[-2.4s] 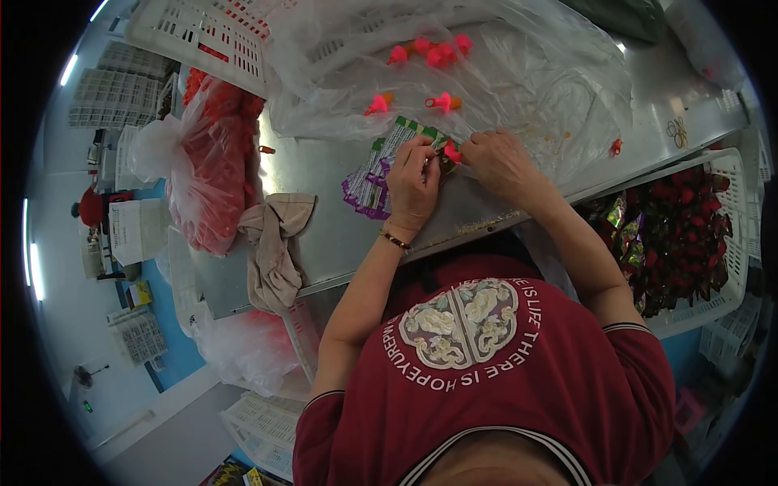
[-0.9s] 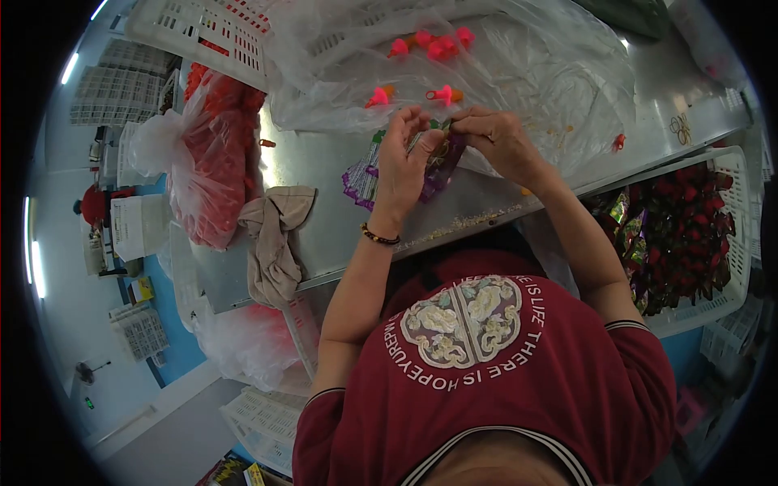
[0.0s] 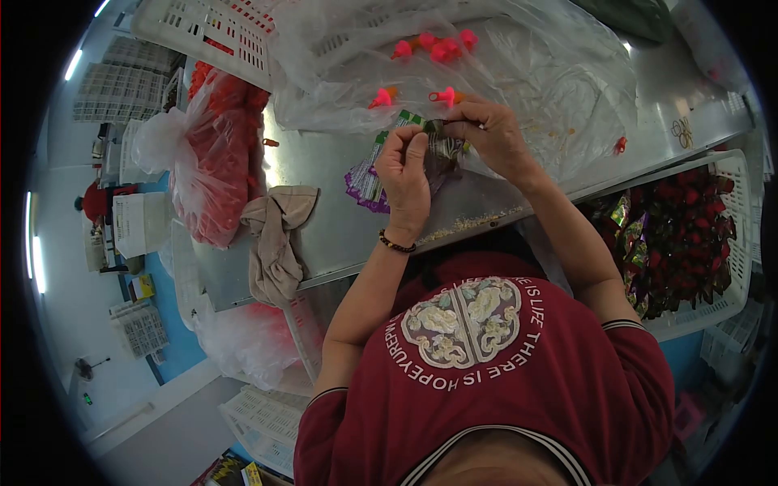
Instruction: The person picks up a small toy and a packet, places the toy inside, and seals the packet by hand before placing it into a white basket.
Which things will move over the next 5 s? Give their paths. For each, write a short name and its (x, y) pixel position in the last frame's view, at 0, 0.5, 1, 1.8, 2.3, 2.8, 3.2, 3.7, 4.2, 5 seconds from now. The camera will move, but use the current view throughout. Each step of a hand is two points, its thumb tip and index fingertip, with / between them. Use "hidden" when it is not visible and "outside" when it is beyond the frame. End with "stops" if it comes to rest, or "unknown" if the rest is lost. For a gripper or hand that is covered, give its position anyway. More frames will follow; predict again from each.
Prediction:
pink and orange toy: (449, 96) (449, 96) (449, 96) (449, 96) (445, 97) (468, 116) (475, 120) (477, 121) (448, 114) (454, 135)
purple and green foil packet: (442, 152) (506, 124) (604, 173) (639, 232) hidden hidden hidden hidden hidden hidden
left hand: (426, 135)/(425, 135) (394, 147)/(399, 144) (418, 155)/(423, 152) (441, 180)/(436, 163) (435, 165)/(429, 156) (440, 154)/(434, 142) (447, 154)/(437, 143) (444, 146)/(439, 142) (434, 145)/(430, 145) (430, 145)/(428, 144)
right hand: (448, 129)/(447, 125) (484, 90)/(483, 87) (622, 163)/(617, 158) (646, 235)/(652, 233) (446, 89)/(447, 82) (476, 110)/(478, 108) (501, 128)/(500, 125) (498, 127)/(502, 125) (466, 123)/(467, 120) (472, 144)/(475, 141)

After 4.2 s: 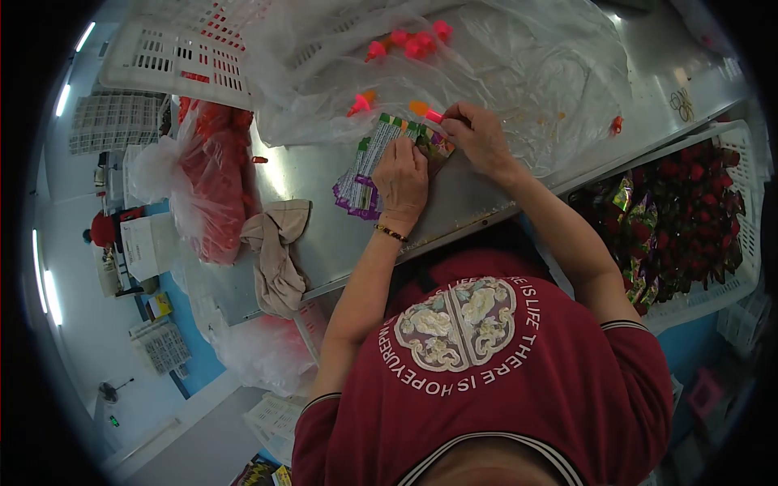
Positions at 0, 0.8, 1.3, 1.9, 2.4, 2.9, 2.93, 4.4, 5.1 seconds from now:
pink and orange toy: (428, 113) (437, 133) (439, 143) hidden hidden hidden hidden hidden hidden
purple and green foil packet: (432, 151) (429, 159) (427, 161) (426, 159) (420, 156) (426, 181) (428, 181) (424, 170) (425, 144)
left hand: (415, 148)/(411, 148) (412, 148)/(410, 148) (412, 149)/(409, 148) (415, 153)/(412, 151) (406, 137)/(401, 134) (410, 154)/(426, 141) (411, 155)/(427, 143) (403, 165)/(405, 160) (409, 146)/(402, 123)
right hand: (446, 121)/(447, 117) (456, 141)/(458, 139) (457, 140)/(460, 138) (442, 146)/(441, 141) (422, 148)/(425, 146) (430, 153)/(419, 149) (430, 156)/(419, 152) (433, 151)/(430, 146) (448, 126)/(436, 117)

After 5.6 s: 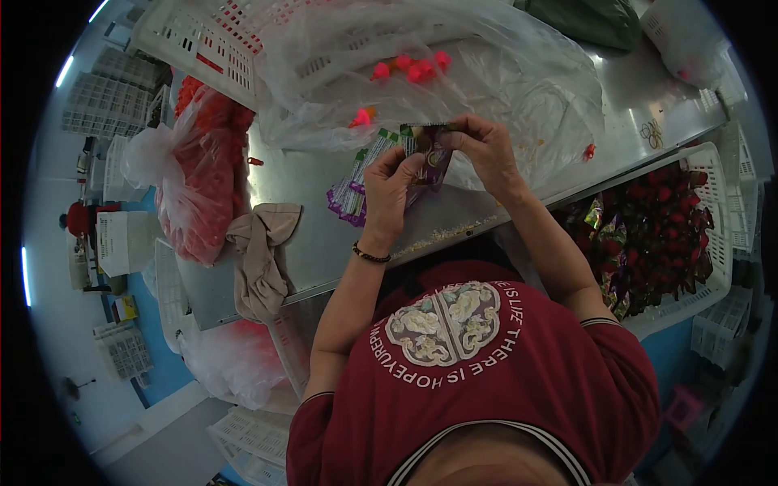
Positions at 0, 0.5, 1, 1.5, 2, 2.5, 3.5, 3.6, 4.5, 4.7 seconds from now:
pink and orange toy: (363, 117) (363, 117) (363, 117) (363, 117) (388, 107) (448, 139) (452, 136) (434, 133) hidden hidden
purple and green foil packet: (429, 156) (584, 193) (616, 270) hidden hidden hidden hidden hidden hidden hidden
purple and green foil packet: hidden (422, 175) (422, 175) (422, 175) (422, 175) (431, 162) (415, 180) (416, 178) (421, 180) (423, 177)
left hand: (424, 155)/(426, 152) (435, 186)/(438, 183) (392, 177)/(394, 172) (407, 180)/(402, 167) (414, 180)/(412, 171) (421, 162)/(415, 154) (399, 172)/(397, 168) (400, 171)/(397, 168) (404, 167)/(402, 164) (409, 169)/(408, 166)
right hand: (442, 139)/(437, 124) (596, 192)/(596, 182) (610, 290)/(612, 288) (494, 159)/(494, 151) (391, 112)/(384, 104) (456, 135)/(457, 126) (465, 148)/(463, 134) (445, 150)/(443, 136) (435, 164)/(423, 155) (434, 158)/(424, 140)

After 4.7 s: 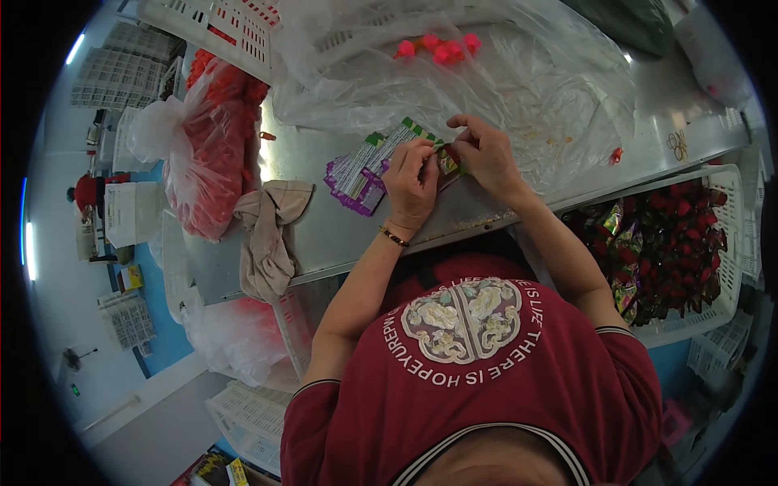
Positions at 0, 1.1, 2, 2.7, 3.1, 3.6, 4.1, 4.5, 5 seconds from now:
purple and green foil packet: (445, 165) (434, 180) (427, 163) (429, 164) (429, 164) (492, 297) (423, 106) (444, 167) (448, 151)
left hand: (431, 155)/(430, 152) (430, 148)/(432, 149) (404, 133)/(404, 139) (405, 132)/(407, 135) (404, 128)/(405, 132) (344, 136)/(362, 137) (394, 135)/(401, 113) (448, 165)/(451, 143) (452, 155)/(447, 146)
right hand: (458, 145)/(449, 125) (446, 150)/(435, 136) (442, 150)/(439, 128) (442, 154)/(437, 132) (437, 146)/(432, 129) (483, 219)/(473, 216) (451, 114)/(454, 113) (459, 135)/(455, 130) (455, 136)/(453, 127)

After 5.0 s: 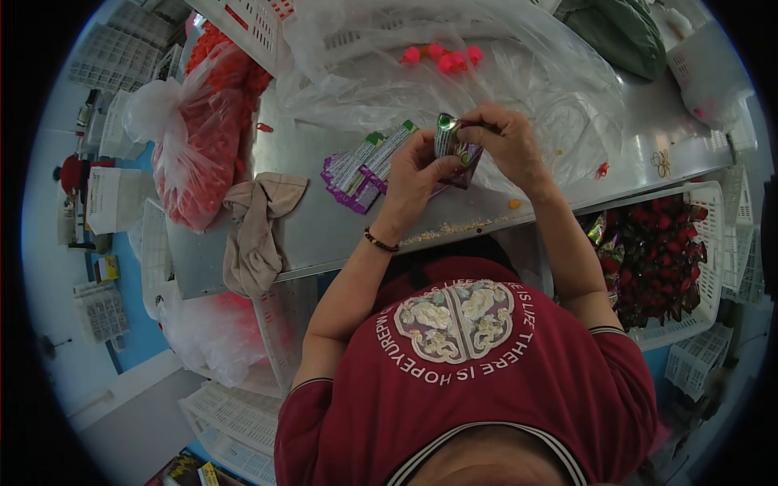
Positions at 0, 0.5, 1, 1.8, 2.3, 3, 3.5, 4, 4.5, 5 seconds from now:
pink and orange toy: (458, 60) (458, 60) (458, 60) (458, 60) (455, 61) (478, 120) (464, 142) (453, 133) (443, 150) (451, 162)
purple and green foil packet: (455, 151) (470, 135) (558, 130) (599, 226) hidden hidden hidden hidden hidden hidden
purple and green foil packet: (432, 175) (432, 175) (432, 175) (432, 175) (432, 175) (445, 165) (438, 162) (436, 165) (433, 172) (435, 174)
left hand: (457, 155)/(452, 147) (452, 160)/(448, 169) (424, 160)/(427, 164) (430, 173)/(424, 158) (433, 170)/(428, 162) (439, 163)/(439, 157) (449, 166)/(445, 164) (432, 157)/(431, 155) stops
right hand: (461, 138)/(459, 130) (487, 110)/(483, 104) (571, 125)/(573, 114) (600, 236)/(604, 233) (459, 65)/(458, 51) (493, 129)/(492, 119) (487, 144)/(487, 139) (467, 147)/(464, 146) (462, 159)/(463, 155) (470, 160)/(472, 160)

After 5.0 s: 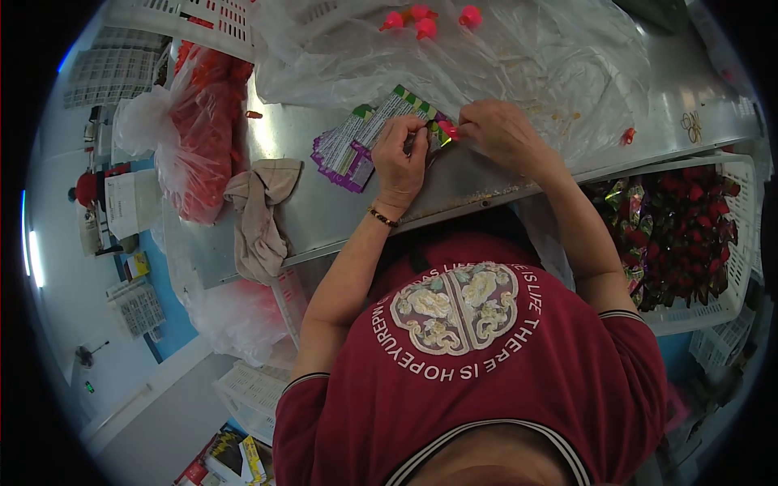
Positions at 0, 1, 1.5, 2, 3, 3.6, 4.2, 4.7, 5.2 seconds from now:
purple and green foil packet: (434, 142) (421, 149) (421, 137) (423, 133) (430, 114) (494, 63) (464, 103) (590, 146) (638, 200)
left hand: (420, 128)/(418, 125) (414, 113)/(417, 113) (397, 110)/(400, 113) (397, 109)/(403, 113) (444, 138)/(443, 120) (395, 123)/(400, 119) (461, 136)/(459, 110) (440, 140)/(446, 144) (420, 144)/(412, 129)
right hand: (467, 126)/(470, 125) (439, 123)/(434, 113) (446, 126)/(441, 110) (441, 115)/(436, 109) (437, 80)/(437, 79) (509, 32)/(508, 26) (481, 78)/(472, 68) (610, 136)/(605, 127) (631, 215)/(638, 213)

